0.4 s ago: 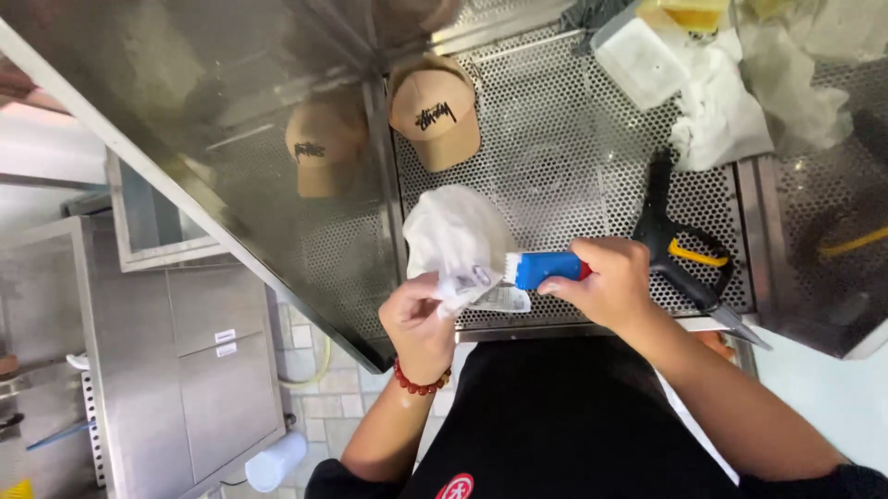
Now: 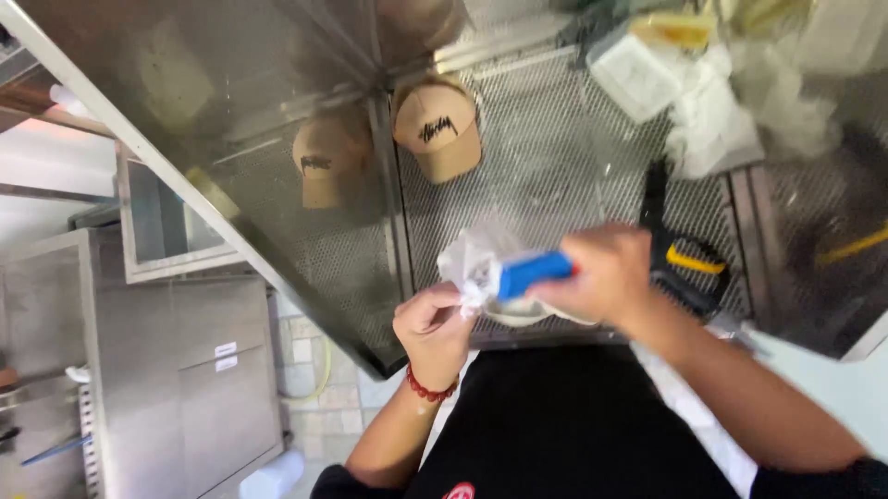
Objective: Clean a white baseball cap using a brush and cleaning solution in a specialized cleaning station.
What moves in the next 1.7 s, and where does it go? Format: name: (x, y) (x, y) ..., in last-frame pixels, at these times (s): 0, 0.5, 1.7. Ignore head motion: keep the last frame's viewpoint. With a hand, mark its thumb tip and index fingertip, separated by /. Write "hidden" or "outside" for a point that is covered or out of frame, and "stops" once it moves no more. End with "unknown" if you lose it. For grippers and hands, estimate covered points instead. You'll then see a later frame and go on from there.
white baseball cap: (480, 269) (472, 251) (474, 254)
blue scrub brush: (534, 273) (549, 262) (505, 218)
left hand: (478, 298)/(467, 300) (454, 292)/(444, 294) (429, 293)/(457, 241)
right hand: (522, 286)/(580, 271) (542, 273)/(583, 273) (535, 207)/(559, 208)

